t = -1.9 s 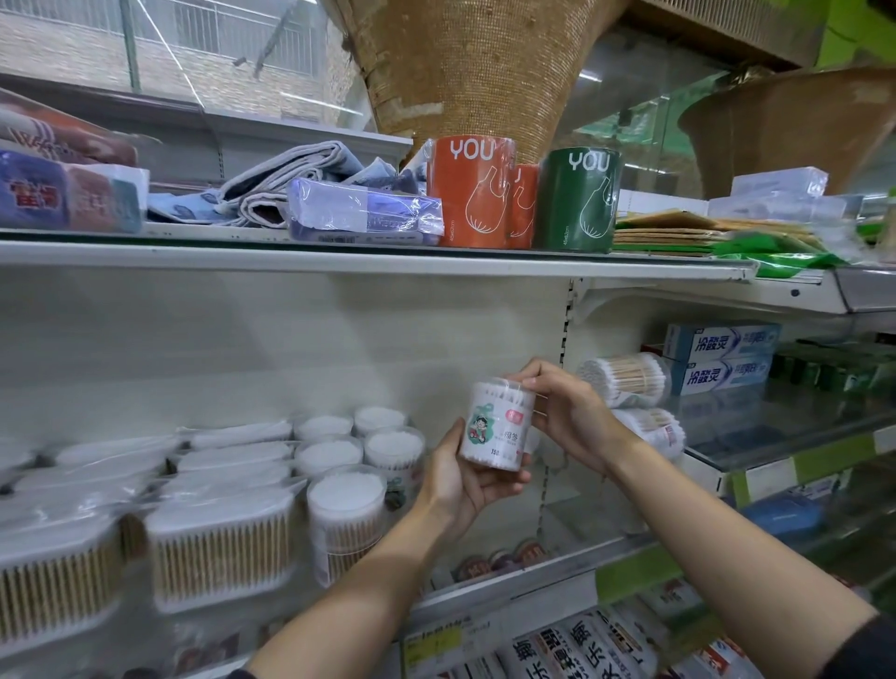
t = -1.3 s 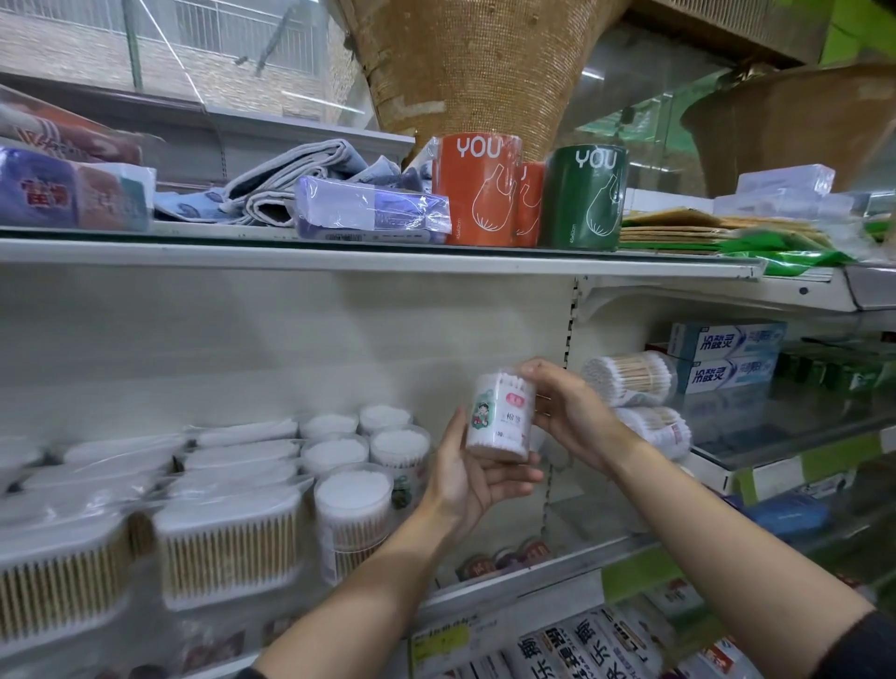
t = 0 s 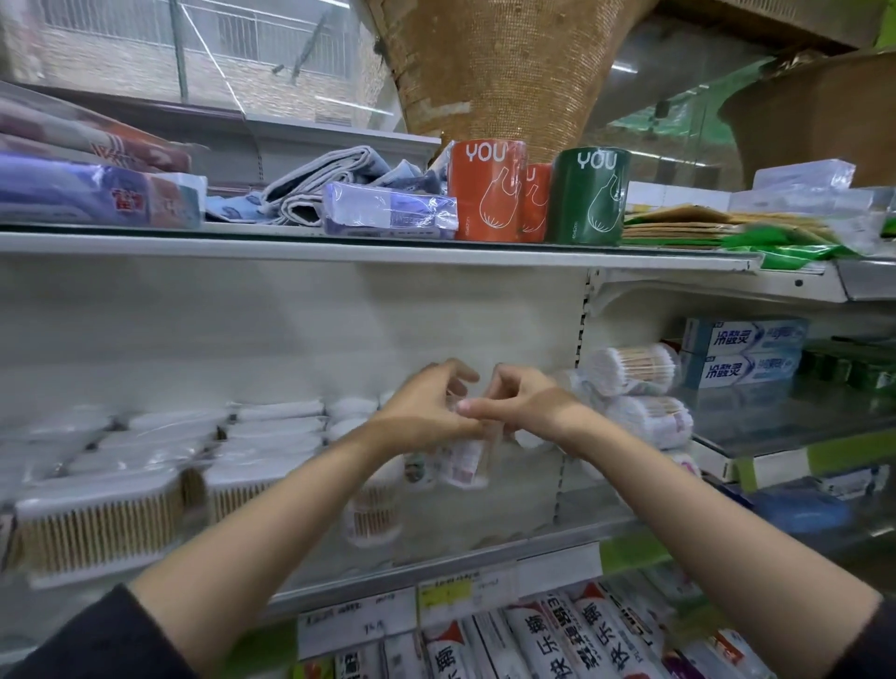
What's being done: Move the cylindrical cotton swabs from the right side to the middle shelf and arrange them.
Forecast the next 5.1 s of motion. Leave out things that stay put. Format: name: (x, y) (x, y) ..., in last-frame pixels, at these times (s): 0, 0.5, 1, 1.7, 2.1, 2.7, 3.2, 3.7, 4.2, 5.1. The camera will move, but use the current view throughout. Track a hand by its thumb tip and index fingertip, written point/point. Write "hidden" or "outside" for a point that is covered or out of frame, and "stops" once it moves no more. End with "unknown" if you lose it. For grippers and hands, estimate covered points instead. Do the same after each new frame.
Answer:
round cotton swab tub with green cartoon label: (469, 448) (438, 482) stops
round cotton swab tub with green cartoon label: hidden hidden (529, 390) (529, 408) (568, 386) (574, 374) (592, 378) (588, 370) (577, 385) (549, 382)
left hand: (499, 427)/(479, 369) (442, 471)/(457, 425) (524, 459)/(531, 411) (507, 421)/(466, 417) (549, 423)/(494, 389) (546, 413)/(523, 399) (523, 385)/(545, 412) (554, 406)/(541, 401) (547, 430)/(502, 386) (475, 381)/(475, 360)
right hand: (453, 406)/(488, 405) (467, 435)/(466, 440) (526, 402)/(524, 396) (502, 409)/(515, 383) (511, 370)/(519, 360) (516, 340)/(517, 360) (526, 344)/(516, 362) (524, 354)/(508, 332) (508, 362)/(544, 370) (490, 375)/(487, 357)

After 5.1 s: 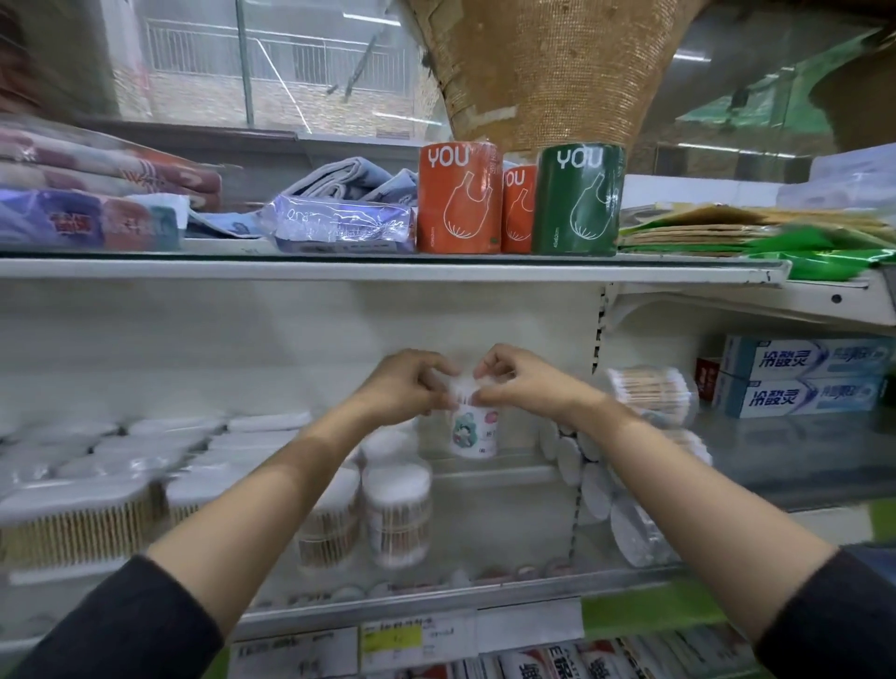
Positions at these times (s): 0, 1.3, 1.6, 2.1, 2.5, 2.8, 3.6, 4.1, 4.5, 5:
round cotton swab tub with green cartoon label: (473, 419) (468, 455) stops
round cotton swab tub with green cartoon label: (650, 395) (634, 390) (608, 371) (503, 403) (501, 405) (495, 406) (528, 425) (509, 414) (507, 418) (498, 403)
left hand: (456, 403)/(461, 379) (648, 402)/(612, 360) (610, 391)/(585, 364) (504, 446)/(476, 406) (506, 442)/(483, 399) (506, 445)/(486, 404) (519, 439)/(499, 447) (512, 410)/(482, 415) (501, 426)/(502, 417) (479, 402)/(485, 369)
right hand: (472, 396)/(473, 377) (626, 356)/(628, 356) (608, 343)/(613, 328) (507, 373)/(492, 353) (517, 371)/(493, 359) (510, 378)/(484, 348) (522, 358)/(536, 406) (494, 349)/(518, 391) (533, 365)/(509, 377) (516, 375)/(509, 376)

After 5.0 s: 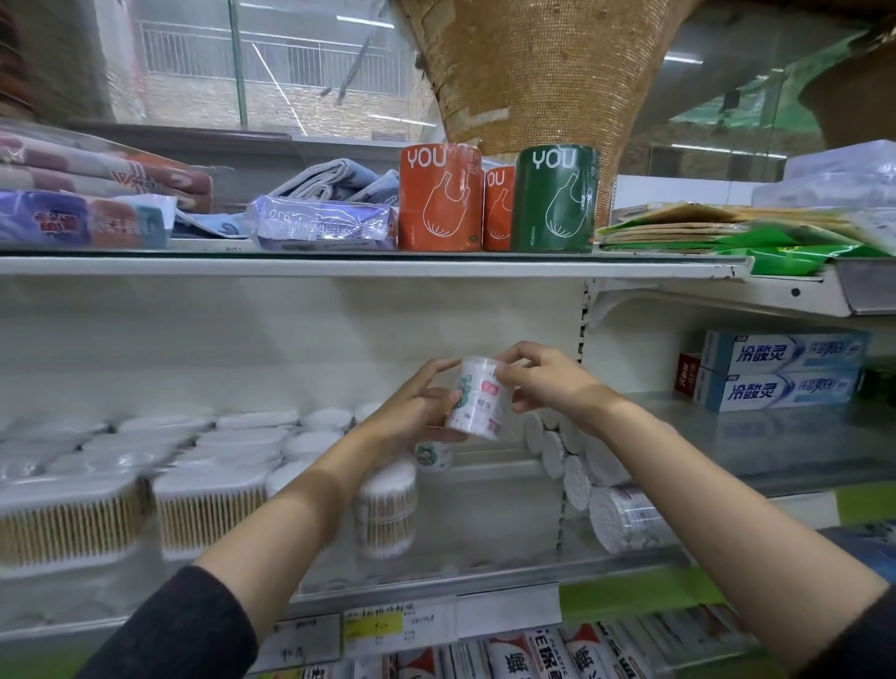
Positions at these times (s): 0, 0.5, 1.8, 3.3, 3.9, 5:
round cotton swab tub with green cartoon label: (480, 398) (462, 422) (443, 476) stops
round cotton swab tub with green cartoon label: (616, 458) (616, 458) (634, 448) (527, 389) (530, 394) (511, 386)
left hand: (461, 397)/(468, 364) (463, 365)/(466, 383) (546, 411)/(550, 403) (496, 416)/(519, 374) (503, 404)/(525, 373) (516, 362)/(535, 380)
right hand: (497, 370)/(491, 370) (475, 400)/(473, 388) (603, 462)/(584, 413) (520, 352)/(537, 363) (524, 357)/(549, 370) (532, 362)/(513, 347)

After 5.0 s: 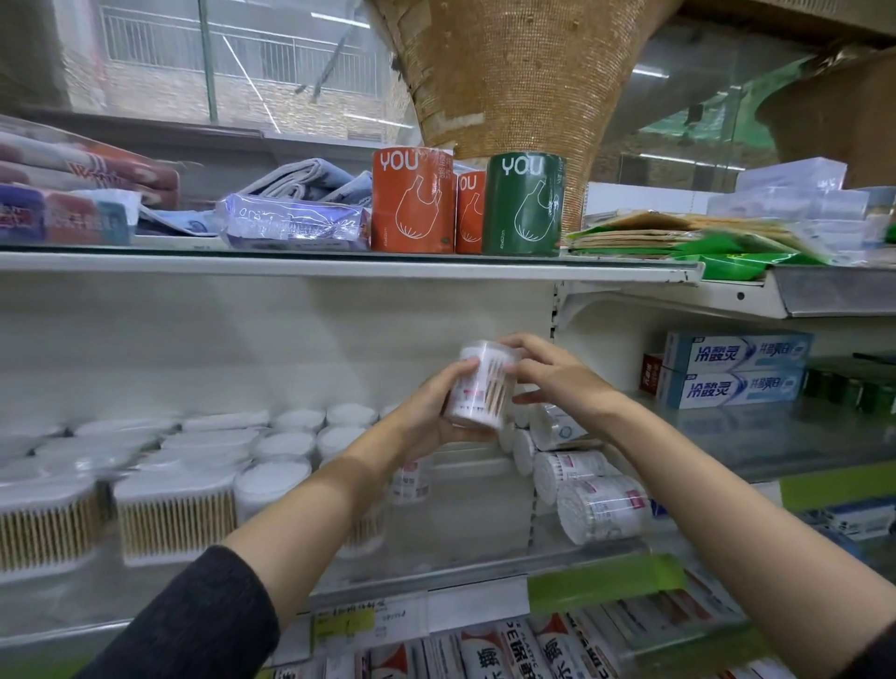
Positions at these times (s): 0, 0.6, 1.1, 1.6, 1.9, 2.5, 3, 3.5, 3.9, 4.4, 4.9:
round cotton swab tub with green cartoon label: (483, 385) (429, 475) (418, 498) stops
round cotton swab tub with white and pink label: (561, 424) (561, 424) (563, 422) (564, 421) (533, 378) (521, 377) (508, 375) (510, 376) (509, 370) (509, 377) (501, 370)
left hand: (487, 362)/(506, 379) (420, 345)/(438, 362) (471, 349)/(490, 371) (510, 369)/(522, 392) (510, 362)/(501, 368) (521, 399)/(508, 376) (494, 397)/(474, 368) (482, 401)/(478, 377) (474, 388)/(484, 393) (479, 387)/(486, 386) (477, 359)/(469, 386)
right hand: (503, 361)/(484, 347) (425, 453)/(433, 427) (474, 421)/(475, 404) (552, 442)/(538, 390) (524, 406)/(517, 355) (508, 408)/(506, 352) (493, 406)/(482, 356) (500, 407)/(500, 358) (501, 383)/(513, 340) (507, 362)/(502, 354) (503, 371)/(495, 364)

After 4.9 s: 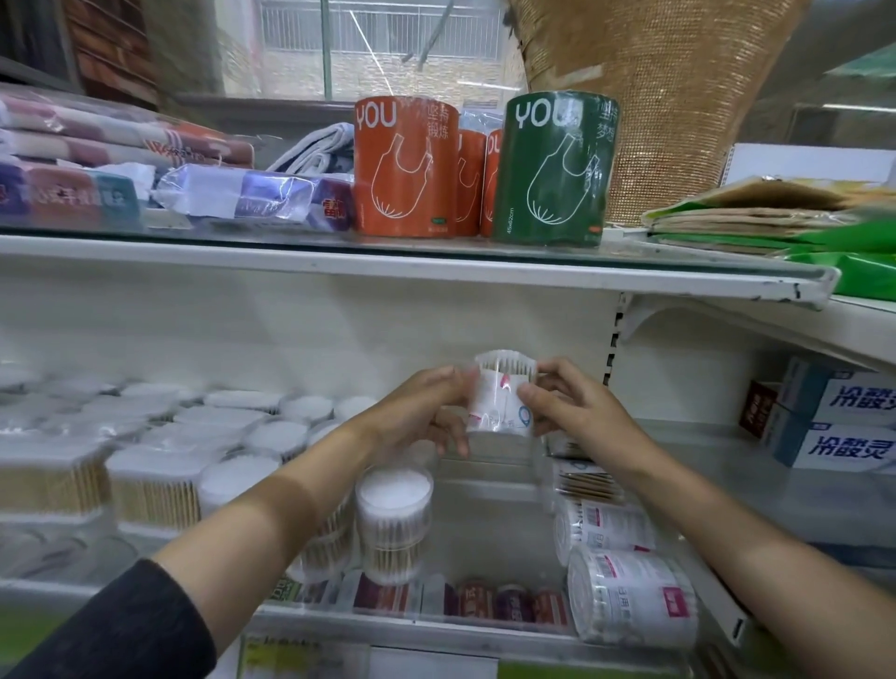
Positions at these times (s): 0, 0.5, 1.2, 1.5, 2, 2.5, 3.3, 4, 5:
round cotton swab tub with white and pink label: (503, 393) (494, 403) (488, 420) (465, 425) (462, 443) (467, 444) (469, 444) (465, 443) (467, 452)
round cotton swab tub with white and pink label: hidden hidden hidden hidden hidden (575, 428) (531, 392) (515, 398) (507, 405)
left hand: (487, 370)/(479, 401) (483, 372)/(500, 392) (464, 358)/(469, 378) (445, 353)/(452, 365) (466, 369)/(465, 381) (463, 416)/(474, 419) (453, 422)/(475, 410) (436, 421)/(464, 409) (471, 377)/(481, 373)
right hand: (516, 390)/(514, 378) (515, 402)/(506, 369) (487, 402)/(515, 392) (458, 413)/(481, 395) (500, 393)/(499, 386) (561, 441)/(549, 391) (513, 410)/(513, 354) (496, 412)/(503, 363) (492, 425)/(487, 369)

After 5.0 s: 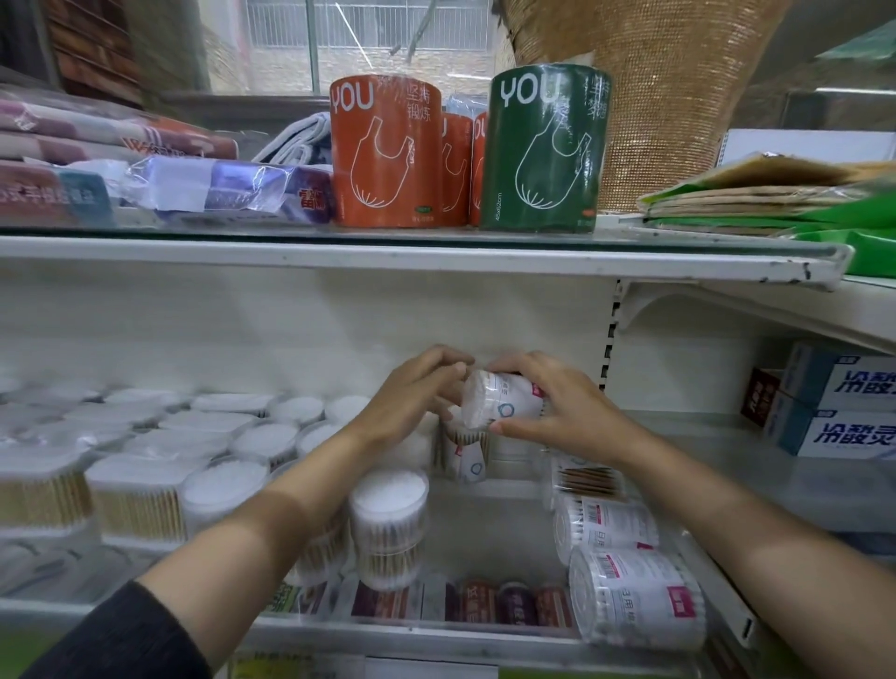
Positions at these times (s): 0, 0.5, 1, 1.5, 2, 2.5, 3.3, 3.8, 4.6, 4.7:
round cotton swab tub with white and pink label: (503, 400) (500, 391) (496, 383) (501, 393) (492, 383) (494, 386) stops
left hand: (465, 373)/(475, 368) (479, 408)/(476, 366) (490, 418)/(478, 364) (493, 444)/(491, 350) (490, 436)/(472, 352) (490, 439)/(479, 350) (486, 446)/(481, 354) (483, 447)/(481, 356) (484, 445)/(479, 358) (482, 443)/(473, 359)
right hand: (488, 421)/(481, 365) (506, 376)/(509, 332) (510, 370)/(514, 344) (531, 348)/(516, 358) (519, 358)/(503, 365) (514, 364)/(506, 361) (513, 362)/(504, 365) stops

